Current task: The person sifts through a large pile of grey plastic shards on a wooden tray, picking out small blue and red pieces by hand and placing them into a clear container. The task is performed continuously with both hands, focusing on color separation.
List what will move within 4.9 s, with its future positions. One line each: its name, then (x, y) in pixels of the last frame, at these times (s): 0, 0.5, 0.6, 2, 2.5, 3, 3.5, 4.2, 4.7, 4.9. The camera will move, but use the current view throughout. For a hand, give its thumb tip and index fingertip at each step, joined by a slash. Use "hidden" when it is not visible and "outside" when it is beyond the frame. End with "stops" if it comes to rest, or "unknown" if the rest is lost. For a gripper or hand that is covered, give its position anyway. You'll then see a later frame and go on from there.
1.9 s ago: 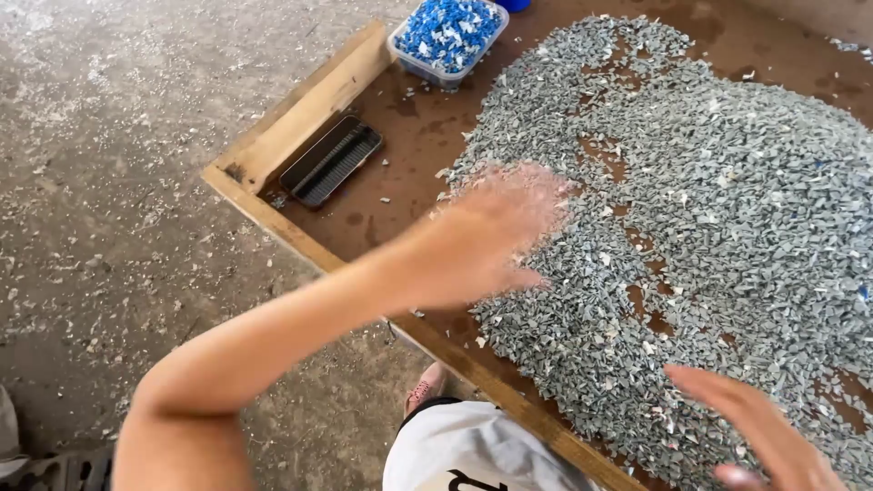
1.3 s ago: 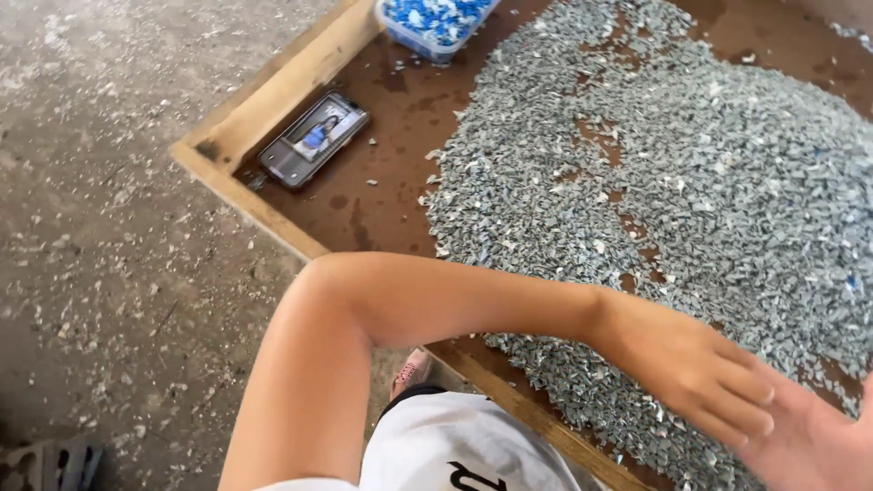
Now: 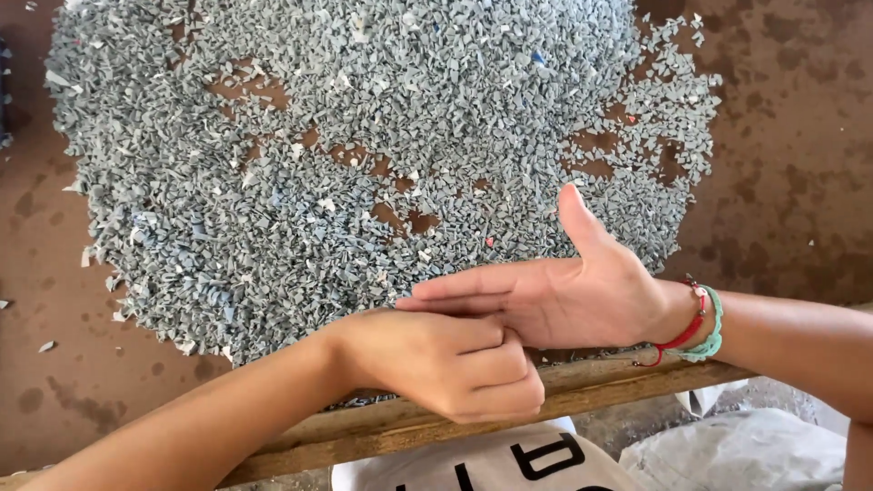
pile of grey plastic shards: (362, 136) (362, 136) (362, 136) (362, 136) (362, 136) (344, 161) (326, 168) (318, 172) (360, 164) (360, 164)
left hand: (525, 367)/(506, 372) (518, 291)/(524, 311) (504, 274)/(504, 303) (502, 312)/(555, 336) (356, 293)/(386, 290) (327, 463)/(357, 416) (331, 434)/(335, 423) (340, 434)/(332, 429) (347, 436)/(346, 419) (339, 441)/(339, 421)
right hand: (568, 184)/(419, 301) (600, 154)/(431, 228) (618, 143)/(448, 193) (584, 175)/(422, 258) (767, 46)/(524, 107) (393, 220)/(357, 147) (372, 265)/(331, 156) (369, 327)/(303, 229) (382, 182)/(356, 147) (375, 145)/(361, 142)

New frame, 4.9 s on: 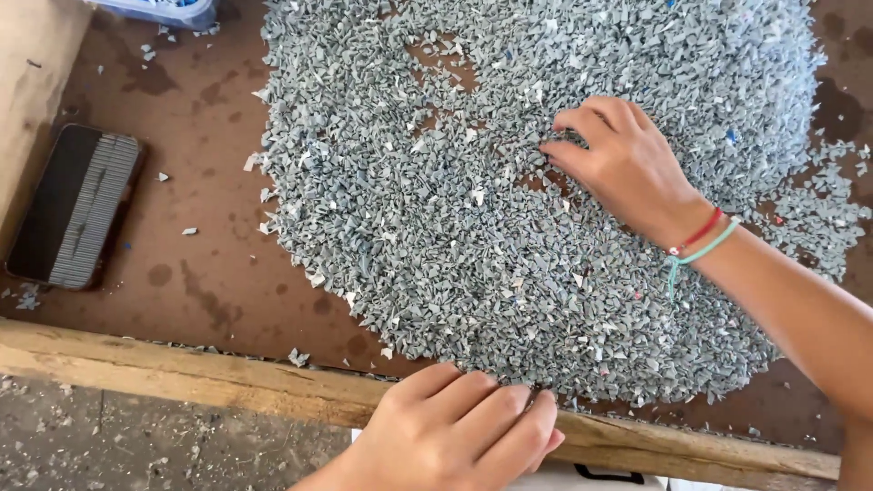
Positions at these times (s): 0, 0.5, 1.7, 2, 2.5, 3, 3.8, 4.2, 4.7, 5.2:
pile of grey plastic shards: (546, 170) (546, 170) (546, 170) (534, 172) (532, 161) (525, 179) stops
triangular blue plastic shard: hidden hidden (517, 388) (359, 320) (320, 325) (315, 329) (310, 331) (314, 331) (403, 368) (472, 366)
oblong blue plastic shard: hidden hidden hidden hidden (494, 94) (488, 99) (508, 148) (532, 171) hidden hidden
left hand: (560, 427)/(544, 407) (555, 432)/(549, 417) (519, 322)/(581, 302) (335, 267)/(362, 216) (281, 282)/(304, 234) (272, 288)/(297, 238) (266, 289)/(284, 243) (273, 287)/(293, 243) (390, 305)/(437, 276) (462, 305)/(520, 282)
right hand: (562, 157)/(551, 150) (556, 166)/(556, 148) (590, 432)/(564, 396) (504, 199)/(502, 125) (480, 289)/(453, 181) (510, 114)/(500, 99) (522, 154)/(522, 146) (545, 178)/(538, 168) (532, 327)/(523, 296) (509, 365)/(487, 340)

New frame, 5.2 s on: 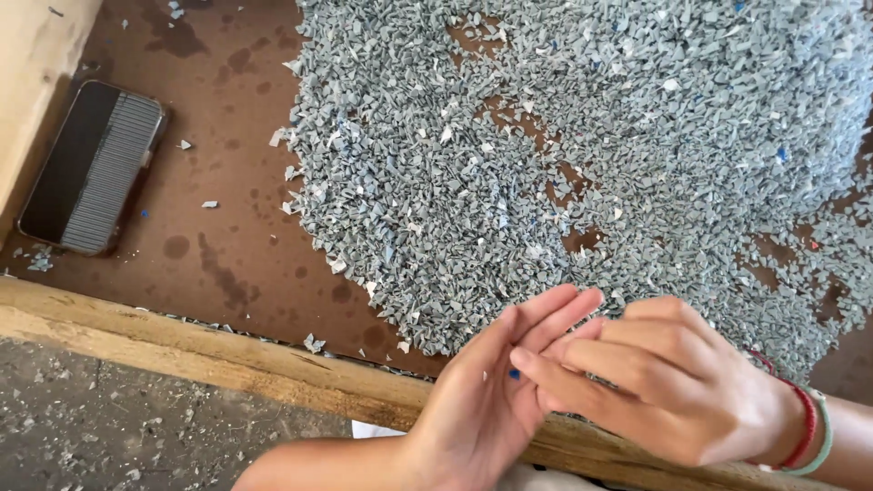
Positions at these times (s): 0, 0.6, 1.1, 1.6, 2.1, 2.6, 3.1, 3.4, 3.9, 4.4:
triangular blue plastic shard: (514, 374) (410, 320) (412, 325) (480, 351) (482, 345) (371, 316) (366, 319) (364, 320) (470, 350) (397, 322)
oblong blue plastic shard: hidden (406, 293) (411, 301) (484, 333) (486, 321) (359, 287) (349, 292) (346, 298) (469, 332) (401, 302)
tiny blue plastic chip: hidden hidden hidden hidden (485, 357) (379, 326) (374, 329) (373, 328) (476, 362) hidden
left hand: (509, 309)/(570, 291) (379, 272)/(419, 232) (379, 276)/(418, 240) (471, 291)/(516, 254) (470, 284)/(522, 256) (335, 268)/(371, 223) (327, 274)/(365, 227) (323, 276)/(360, 230) (454, 290)/(503, 255) (372, 267)/(406, 223)
right hand: (562, 380)/(543, 353) (565, 203)/(558, 187) (560, 199)/(559, 184) (616, 279)/(646, 317) (548, 222)/(553, 215) (472, 166)/(476, 74) (521, 60)/(514, 40) (511, 49)/(513, 39) (510, 286)/(529, 307) (488, 177)/(500, 83)

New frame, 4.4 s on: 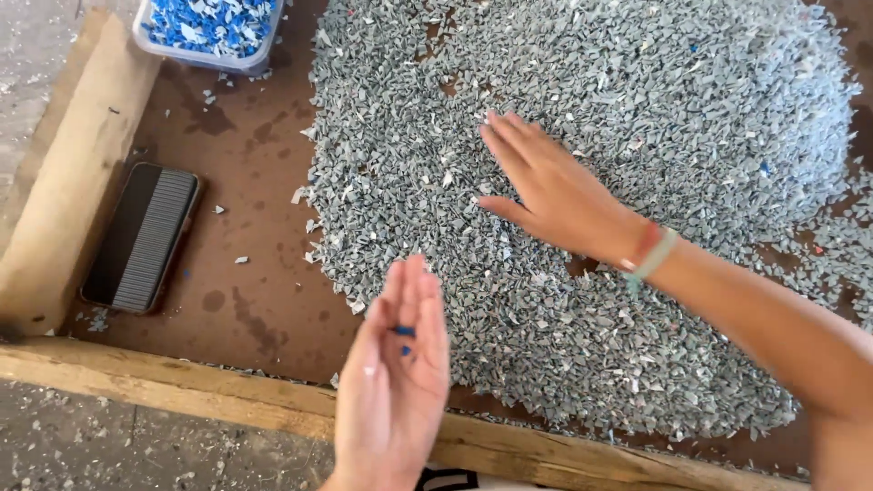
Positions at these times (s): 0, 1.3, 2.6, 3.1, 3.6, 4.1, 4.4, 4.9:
pile of grey plastic shards: (580, 198) (565, 209) (562, 207) (557, 207) (556, 203) (556, 203) (564, 197) (557, 193)
triangular blue plastic shard: (405, 351) (362, 345) (365, 345) (364, 350) (365, 350) (364, 351) (370, 357) (379, 364)
oblong blue plastic shard: (404, 330) (358, 325) (361, 327) (359, 330) (360, 332) (358, 334) (365, 339) (375, 347)
tiny blue plastic chip: hidden (373, 351) (375, 351) (373, 356) (375, 357) (374, 358) (379, 364) (388, 371)
left hand: (379, 302)/(407, 260) (325, 308)/(343, 268) (326, 309)/(341, 274) (324, 315)/(339, 282) (328, 316)/(339, 290) (327, 315)/(340, 290) (332, 319)/(349, 296) (347, 324)/(368, 307)
right hand: (476, 213)/(480, 131) (491, 251)/(488, 151) (525, 252)/(521, 150) (533, 216)/(520, 138) (553, 268)/(543, 247) (540, 233)/(525, 208) (443, 126)/(473, 54) (449, 238)/(451, 144)

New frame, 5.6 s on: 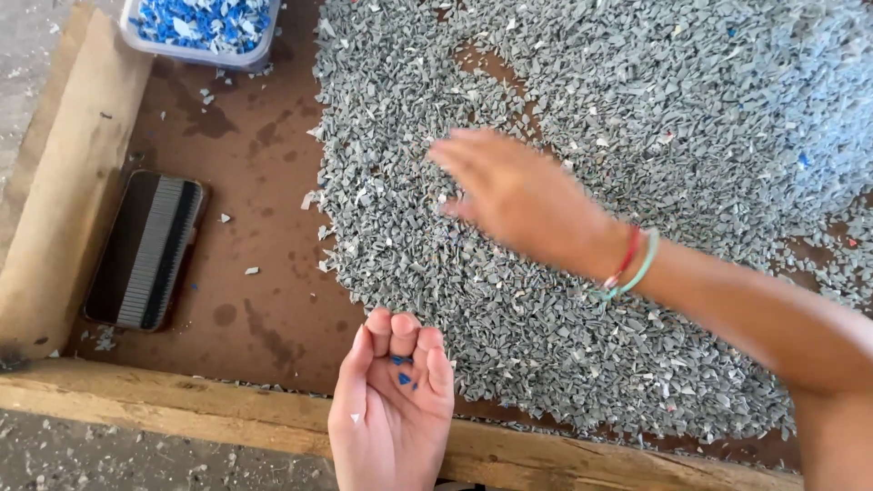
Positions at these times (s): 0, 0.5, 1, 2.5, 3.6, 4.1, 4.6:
triangular blue plastic shard: (404, 379) (405, 378) (403, 375) (325, 361) (320, 370) (406, 371) (565, 415)
oblong blue plastic shard: (398, 360) (400, 359) (398, 356) (317, 341) (309, 352) (404, 350) hidden
tiny blue plastic chip: (413, 386) (416, 385) (414, 383) (336, 368) (332, 374) hidden hidden
left hand: (364, 339)/(382, 322) (368, 335)/(386, 317) (364, 335)/(381, 311) (275, 327)/(295, 267) (267, 340)/(283, 282) (374, 325)/(405, 271) (558, 357)/(609, 323)
right hand: (455, 213)/(437, 159) (547, 157)/(544, 146) (549, 151)/(559, 143) (422, 70)/outside (560, 41)/(557, 39) (597, 170)/(599, 157) (639, 454)/(617, 437)

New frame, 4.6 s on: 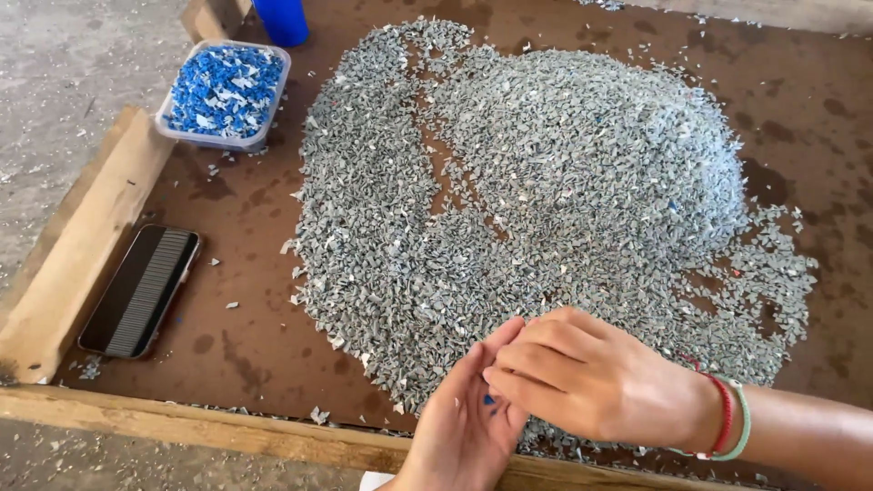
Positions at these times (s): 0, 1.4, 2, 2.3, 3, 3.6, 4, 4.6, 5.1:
triangular blue plastic shard: (488, 400) (372, 375) (373, 372) (368, 376) (370, 372) (380, 371) (541, 440) (384, 366) (383, 370)
oblong blue plastic shard: hidden (371, 359) (372, 356) (368, 360) (369, 356) (382, 353) (550, 423) (385, 348) (383, 353)
dark blue plastic chip: hidden (380, 344) (382, 342) (377, 345) (378, 342) (391, 339) (572, 417) (468, 369) (395, 336)
small blue plastic shard: hidden hidden hidden hidden (483, 232) (511, 330) (542, 442) (375, 355) (373, 360)
left hand: (479, 348)/(521, 321) (341, 340)/(355, 312) (343, 338)/(355, 314) (337, 340)/(346, 322) (340, 339)/(351, 320) (363, 333)/(373, 308) (539, 380)/(594, 373) (361, 328)/(382, 291) (353, 334)/(378, 298)
right hand: (510, 380)/(497, 372) (503, 317)/(475, 239) (484, 292)/(464, 217) (462, 347)/(427, 263) (496, 240)/(488, 231) (564, 198)/(576, 216) (564, 460)/(556, 443) (556, 257)/(546, 244) (513, 219)/(516, 211)

